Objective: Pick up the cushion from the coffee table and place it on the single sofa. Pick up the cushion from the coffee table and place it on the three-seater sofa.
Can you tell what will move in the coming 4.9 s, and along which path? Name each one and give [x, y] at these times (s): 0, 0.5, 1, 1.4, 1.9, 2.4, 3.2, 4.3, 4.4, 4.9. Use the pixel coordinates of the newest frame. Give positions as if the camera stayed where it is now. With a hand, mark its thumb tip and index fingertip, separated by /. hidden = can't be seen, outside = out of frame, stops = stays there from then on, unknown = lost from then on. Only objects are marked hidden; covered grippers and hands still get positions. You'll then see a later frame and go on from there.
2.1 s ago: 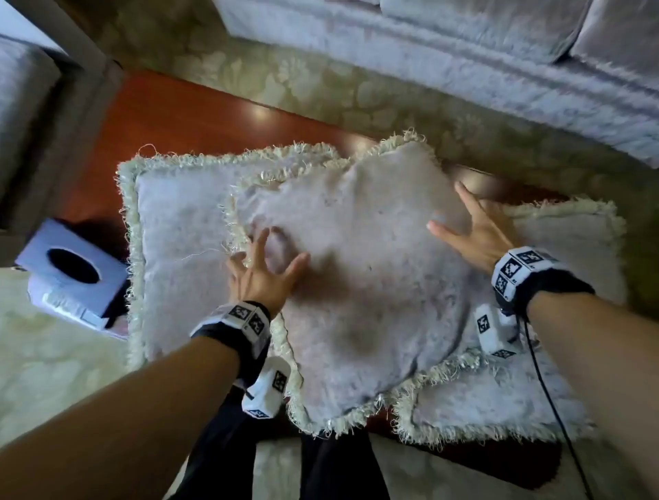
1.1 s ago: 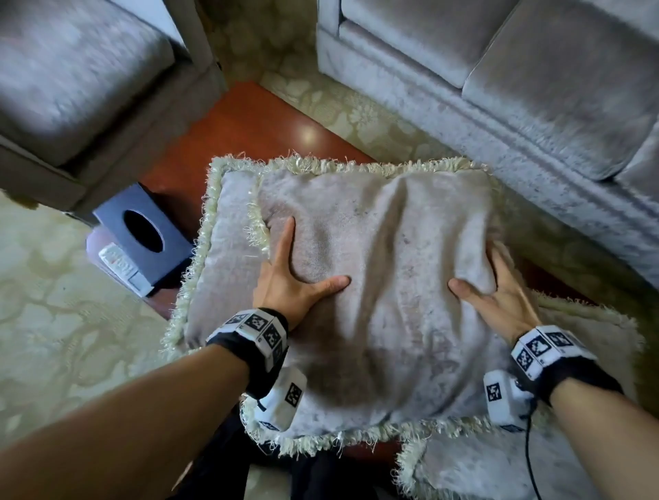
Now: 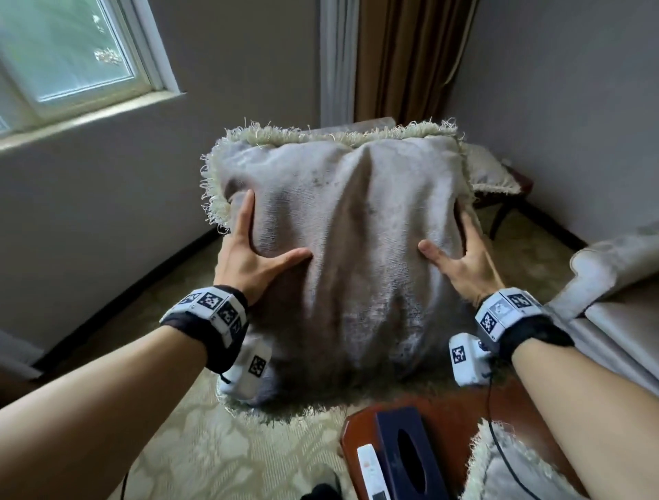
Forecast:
grey-beige fringed velvet cushion: [348, 266] [324, 194] [329, 156] [349, 163] [347, 190] [342, 212] [340, 220] [340, 220] [340, 220] hidden
left hand: [307, 251]/[249, 188] [292, 173]/[252, 137] [299, 137]/[270, 110] [330, 146]/[299, 130] [339, 180]/[309, 170] [334, 197]/[306, 190] [337, 182]/[322, 181] [485, 137]/[485, 131] [506, 135]/[507, 129] [583, 132]/[581, 126]
right hand: [422, 242]/[458, 203] [374, 168]/[403, 143] [364, 127]/[393, 110] [377, 137]/[393, 124] [374, 172]/[382, 158] [365, 199]/[373, 184] [368, 177]/[371, 174] [518, 136]/[523, 136] [542, 136]/[546, 138] [628, 140]/[631, 138]

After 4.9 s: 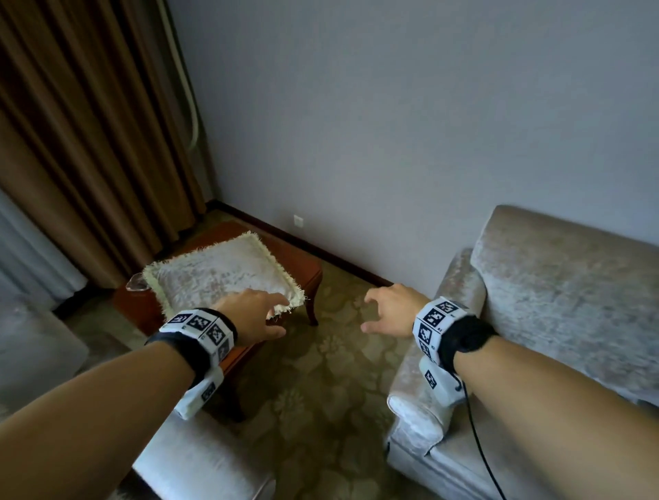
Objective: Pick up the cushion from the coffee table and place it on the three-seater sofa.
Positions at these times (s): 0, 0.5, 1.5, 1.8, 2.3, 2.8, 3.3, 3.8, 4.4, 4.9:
grey-beige fringed velvet cushion: [221, 276] [221, 276] [221, 276] [221, 276] [220, 280] [225, 260] [290, 209] [476, 206] [593, 241] [606, 304]
left hand: [288, 328]/[289, 300] [275, 270]/[275, 253] [202, 220]/[193, 218] [193, 239]/[182, 239] [197, 281]/[171, 275] [204, 258]/[180, 247] [267, 203]/[248, 184] [443, 195]/[426, 153] [551, 231]/[534, 192] [570, 299]/[533, 263]
right hand: [358, 327]/[365, 299] [316, 258]/[322, 243] [238, 206]/[242, 203] [232, 220]/[237, 215] [235, 260]/[246, 244] [243, 242]/[256, 227] [316, 199]/[339, 181] [539, 211]/[608, 188] outside [651, 326]/outside

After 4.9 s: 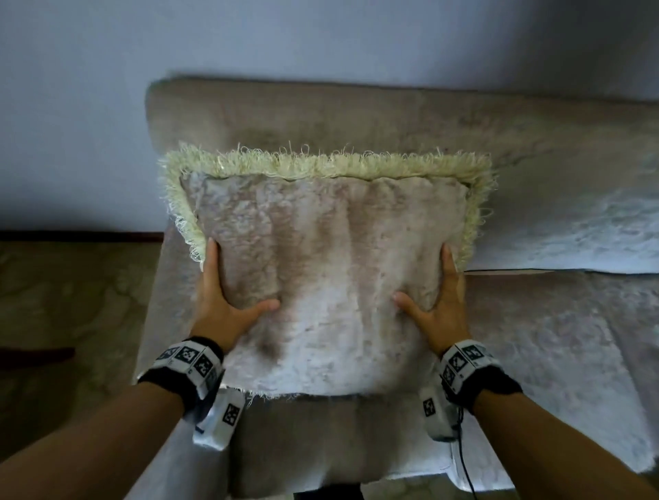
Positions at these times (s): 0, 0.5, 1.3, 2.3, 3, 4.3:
grey-beige fringed velvet cushion: [332, 278] [333, 261] [334, 274] stops
left hand: [279, 299]/[211, 237] [308, 282]/[249, 242] [401, 283]/[383, 247] unknown
right hand: [393, 291]/[450, 242] [380, 279]/[421, 238] [486, 292]/[511, 271] unknown

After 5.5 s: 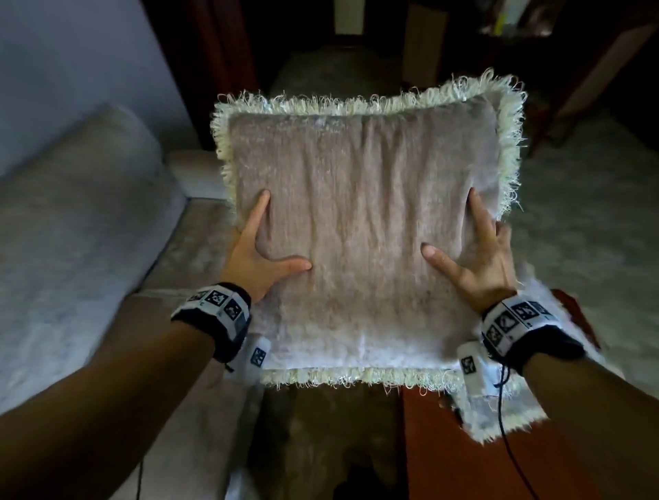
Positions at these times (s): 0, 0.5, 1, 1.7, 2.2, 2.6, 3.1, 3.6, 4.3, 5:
grey-beige fringed velvet cushion: [366, 239] [144, 244] outside outside outside stops
left hand: [312, 263]/[267, 193] [100, 300]/outside outside [21, 406]/outside [19, 384]/outside [77, 256]/[63, 251] [300, 141]/[293, 130] [463, 127]/[466, 116] [536, 200]/[544, 192] [503, 292]/[518, 271]
right hand: [424, 249]/[479, 189] [200, 216]/[205, 140] [19, 293]/[5, 237] [50, 342]/[35, 300] [61, 309]/[63, 294] [128, 228]/[138, 215] [360, 134]/[370, 122] [526, 147]/[553, 146] [594, 267]/[629, 287] [552, 351]/[589, 371]

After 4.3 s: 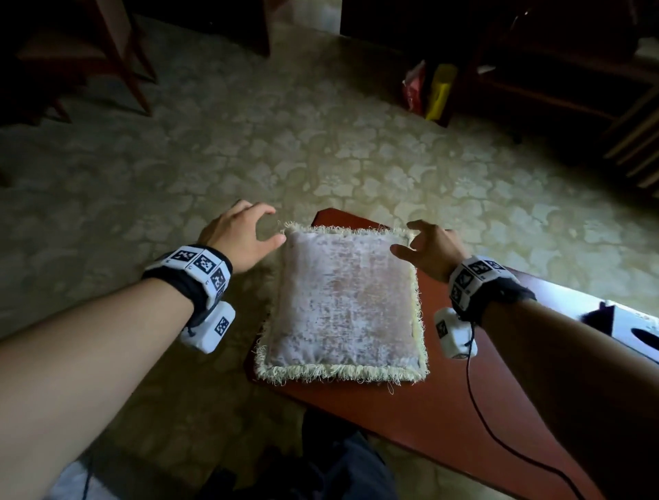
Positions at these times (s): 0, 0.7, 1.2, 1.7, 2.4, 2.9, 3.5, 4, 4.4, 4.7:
grey-beige fringed velvet cushion: [345, 304] [345, 304] [348, 289] [320, 273] outside outside outside outside outside outside
left hand: [285, 235]/[273, 213] [321, 280]/[303, 249] [321, 289]/[297, 257] [289, 280]/[253, 242] unknown
right hand: [389, 244]/[408, 225] [387, 278]/[405, 258] [377, 283]/[396, 264] [354, 256]/[371, 227] outside unknown

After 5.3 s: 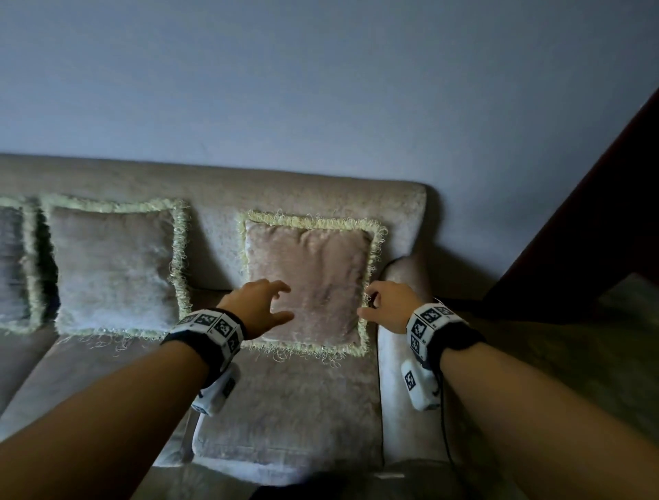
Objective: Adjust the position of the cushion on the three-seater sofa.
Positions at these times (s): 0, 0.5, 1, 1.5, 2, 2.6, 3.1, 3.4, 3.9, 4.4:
grey-beige fringed velvet cushion: [307, 283] [307, 283] [307, 283] [307, 283] [309, 278] [311, 270] [291, 246] stops
left hand: [296, 313]/[291, 289] [294, 311]/[292, 281] [262, 292]/[267, 259] [272, 271]/[270, 238] [279, 280]/[257, 247] [283, 290]/[256, 255] [279, 291]/[238, 271] [282, 295]/[242, 283] [265, 276]/[239, 271] [133, 282]/[128, 273]
right hand: [356, 309]/[368, 297] [367, 303]/[377, 287] [334, 288]/[348, 256] [332, 276]/[351, 246] [332, 283]/[361, 254] [321, 273]/[350, 247] [307, 247]/[313, 211] [309, 255]/[315, 220] [300, 247]/[313, 226] [178, 269]/[194, 254]

